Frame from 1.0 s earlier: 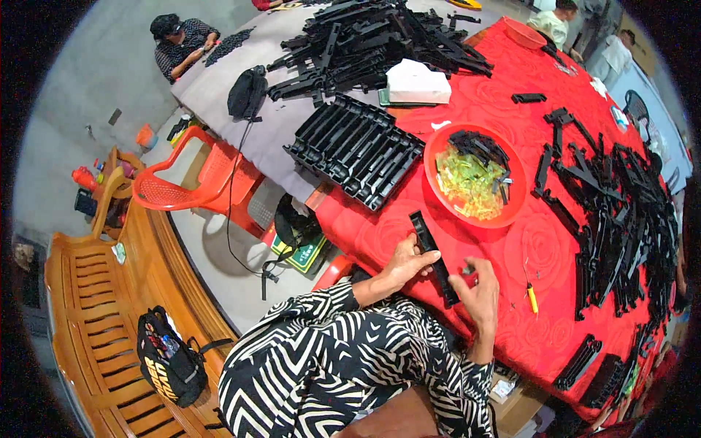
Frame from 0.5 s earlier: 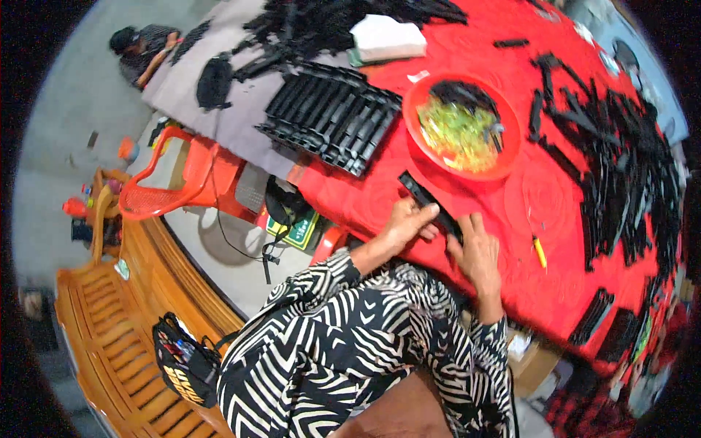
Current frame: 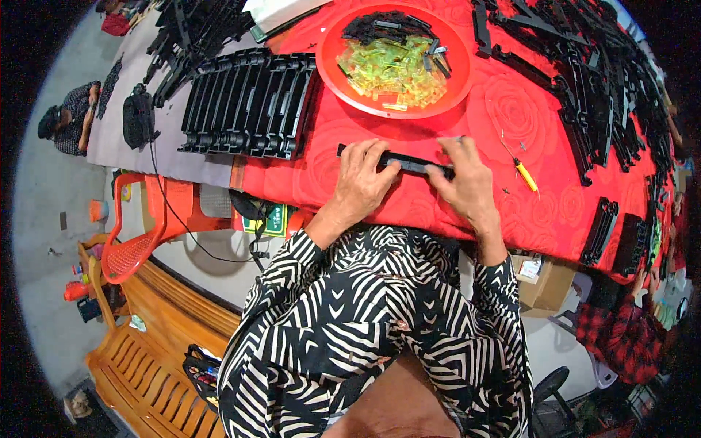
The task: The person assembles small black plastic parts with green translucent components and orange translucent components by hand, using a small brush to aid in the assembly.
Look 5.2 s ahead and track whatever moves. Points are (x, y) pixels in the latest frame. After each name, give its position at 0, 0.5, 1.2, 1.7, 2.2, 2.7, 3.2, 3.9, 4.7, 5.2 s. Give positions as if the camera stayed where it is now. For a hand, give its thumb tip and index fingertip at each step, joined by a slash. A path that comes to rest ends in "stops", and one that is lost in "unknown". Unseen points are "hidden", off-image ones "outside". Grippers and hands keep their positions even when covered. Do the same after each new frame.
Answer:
long black plastic part: (396, 163) (397, 166) (396, 168) (394, 171) (399, 166) (404, 167) (344, 165) (260, 90) stops
small tool with gray wrapped handle: (445, 162) (451, 158) (447, 156) (443, 157) (444, 150) (476, 186) (466, 180) (441, 173) (444, 179) (501, 131)
left hand: (392, 178)/(394, 165) (392, 178)/(400, 168) (401, 180)/(403, 167) (401, 180)/(401, 170) (402, 176)/(397, 165) (394, 176)/(390, 169) (329, 188)/(322, 185) (269, 104)/(264, 106) (274, 104)/(264, 105) (264, 106)/(257, 102)
right hand: (434, 167)/(438, 145) (464, 157)/(460, 132) (457, 154)/(453, 132) (454, 148)/(445, 135) (457, 141)/(448, 129) (491, 169)/(483, 158) (480, 166)/(470, 158) (448, 171)/(448, 154) (450, 176)/(448, 160) (506, 123)/(501, 114)

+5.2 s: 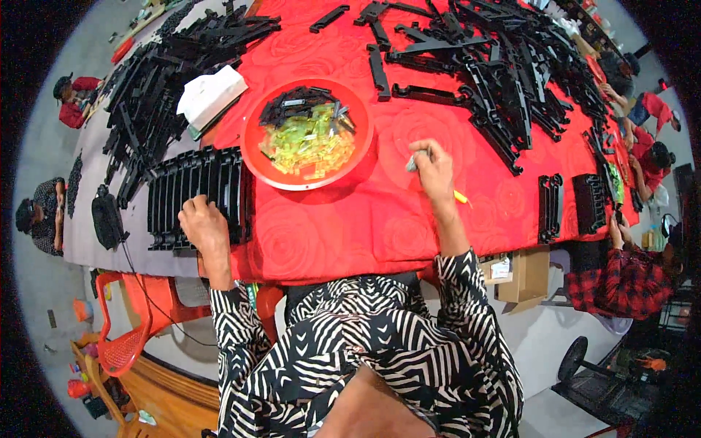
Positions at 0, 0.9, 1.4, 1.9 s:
long black plastic part: (425, 94) (433, 84) (341, 212) (341, 213)
left hand: (210, 201)/(203, 199) (315, 236)/(309, 238) (299, 237)/(286, 229) (322, 224)/(310, 199)
right hand: (416, 153)/(410, 148) (442, 98)/(445, 95) (373, 216)/(365, 212) (349, 218)/(350, 214)

